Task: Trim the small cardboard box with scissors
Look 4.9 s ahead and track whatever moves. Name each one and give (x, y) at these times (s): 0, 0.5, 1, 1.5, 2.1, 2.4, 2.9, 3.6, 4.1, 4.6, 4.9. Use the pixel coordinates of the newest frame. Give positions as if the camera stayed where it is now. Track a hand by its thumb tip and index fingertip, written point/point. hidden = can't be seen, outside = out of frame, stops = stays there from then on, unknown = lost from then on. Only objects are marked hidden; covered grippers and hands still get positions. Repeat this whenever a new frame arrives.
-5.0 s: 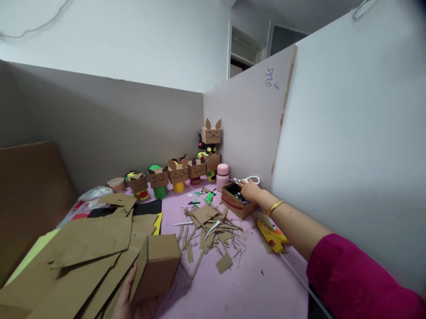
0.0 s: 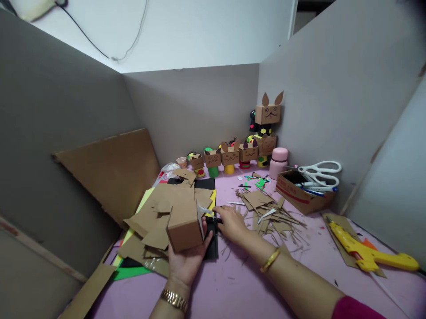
small cardboard box: (185, 225) (190, 227) (188, 227) (189, 227) (190, 226) (189, 225) (210, 232) (220, 240) (224, 253) (216, 246) (218, 249)
black-handled scissors: (214, 216) (249, 200) (216, 211) (228, 221) (248, 213) (248, 209) (243, 234) (245, 234) (256, 235) (254, 239) (253, 244)
left hand: (176, 231)/(191, 218) (180, 231)/(196, 220) (178, 231)/(194, 220) (179, 230)/(194, 220) (179, 229)/(194, 218) (179, 230)/(194, 218) (195, 230)/(204, 224) (209, 233)/(220, 230) (209, 255)/(208, 221) (208, 238)/(207, 217) (208, 242)/(207, 217)
right hand: (213, 219)/(213, 212) (242, 203)/(242, 196) (216, 211)/(217, 205) (226, 211)/(225, 210) (243, 215)/(240, 211) (242, 214)/(241, 210) (232, 240)/(235, 230) (238, 236)/(236, 231) (251, 244)/(246, 227) (254, 251)/(247, 233) (254, 257)/(249, 247)

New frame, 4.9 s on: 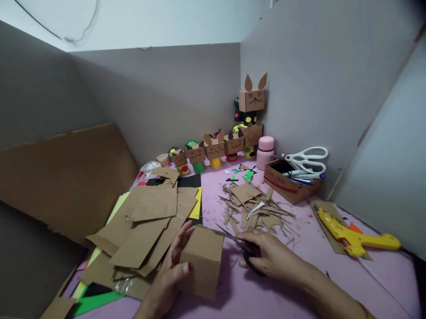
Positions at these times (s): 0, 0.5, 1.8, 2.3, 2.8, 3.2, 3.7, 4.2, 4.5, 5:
small cardboard box: (202, 262) (201, 262) (208, 264) (208, 265) (214, 276) (217, 280) (216, 278) (216, 279) (216, 279) (217, 282)
black-handled scissors: (242, 247) (244, 246) (251, 254) (248, 254) (244, 259) stops
left hand: (188, 258)/(189, 224) (193, 268)/(199, 229) (197, 286)/(204, 234) (198, 286)/(203, 234) (203, 303)/(210, 244) (209, 309)/(212, 246) (207, 310)/(211, 247) (208, 311)/(211, 247) (206, 310)/(211, 246) (206, 316)/(211, 250)
right hand: (243, 263)/(238, 252) (244, 263)/(238, 249) (257, 265)/(248, 262) (252, 264)/(243, 259) (254, 277)/(236, 258) (251, 278)/(239, 270) (255, 280)/(246, 275) (250, 276)/(242, 272) (254, 275)/(244, 272) (255, 275)/(239, 269)

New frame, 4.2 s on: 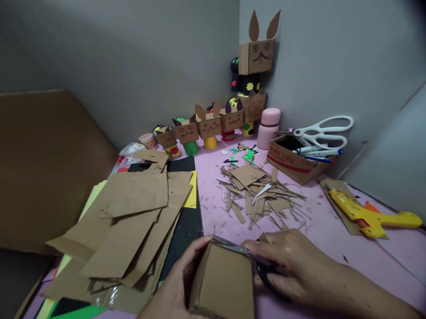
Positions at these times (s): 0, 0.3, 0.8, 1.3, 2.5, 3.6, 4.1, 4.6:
small cardboard box: (222, 284) (222, 284) (224, 287) (224, 286) (222, 284) (205, 268) stops
black-handled scissors: (254, 258) (253, 258) (253, 257) (253, 258) (256, 241) stops
left hand: outside/(212, 243) outside/(211, 242) outside/(212, 246) outside/(211, 246) outside/(214, 241) (197, 298)/(193, 228) (197, 300)/(194, 229) (198, 302)/(195, 228)
right hand: (263, 274)/(252, 269) (267, 271)/(254, 269) (268, 271)/(248, 266) (271, 273)/(252, 267) (263, 259)/(242, 239) (265, 261)/(252, 254) (267, 265)/(251, 252) (269, 260)/(249, 249)

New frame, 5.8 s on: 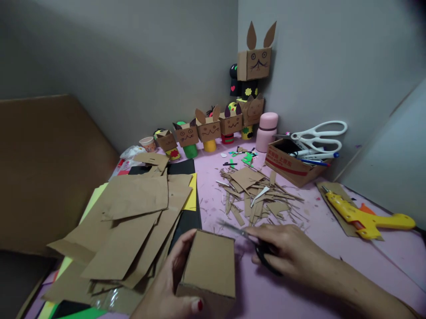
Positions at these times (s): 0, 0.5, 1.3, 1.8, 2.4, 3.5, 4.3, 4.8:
small cardboard box: (208, 272) (199, 268) (201, 269) stops
black-handled scissors: (253, 241) (252, 259) (245, 244) stops
left hand: (198, 304)/(197, 232) (179, 276)/(197, 239) (189, 286)/(188, 229) (191, 286)/(188, 230) (192, 290)/(190, 230) (191, 287)/(190, 230) stops
right hand: (258, 258)/(246, 250) (246, 273)/(235, 256) (247, 265)/(238, 248) (253, 256)/(238, 238) (250, 263)/(241, 246) (249, 265)/(245, 253) (247, 260)/(241, 246) (250, 265)/(241, 245)

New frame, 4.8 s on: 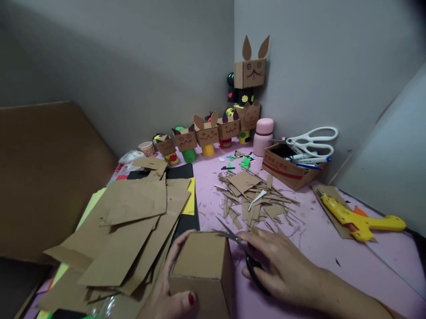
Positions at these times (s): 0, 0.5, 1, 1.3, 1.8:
black-handled scissors: (244, 247) (244, 248) (245, 248) (250, 237) (248, 247)
left hand: (188, 291)/(188, 234) (192, 294)/(190, 235) (190, 292)/(189, 234) (190, 295)/(189, 234) (199, 302)/(193, 236)
right hand: (248, 269)/(239, 249) (249, 269)/(238, 247) (247, 269)/(245, 259) (250, 262)/(242, 244) (257, 270)/(246, 256)

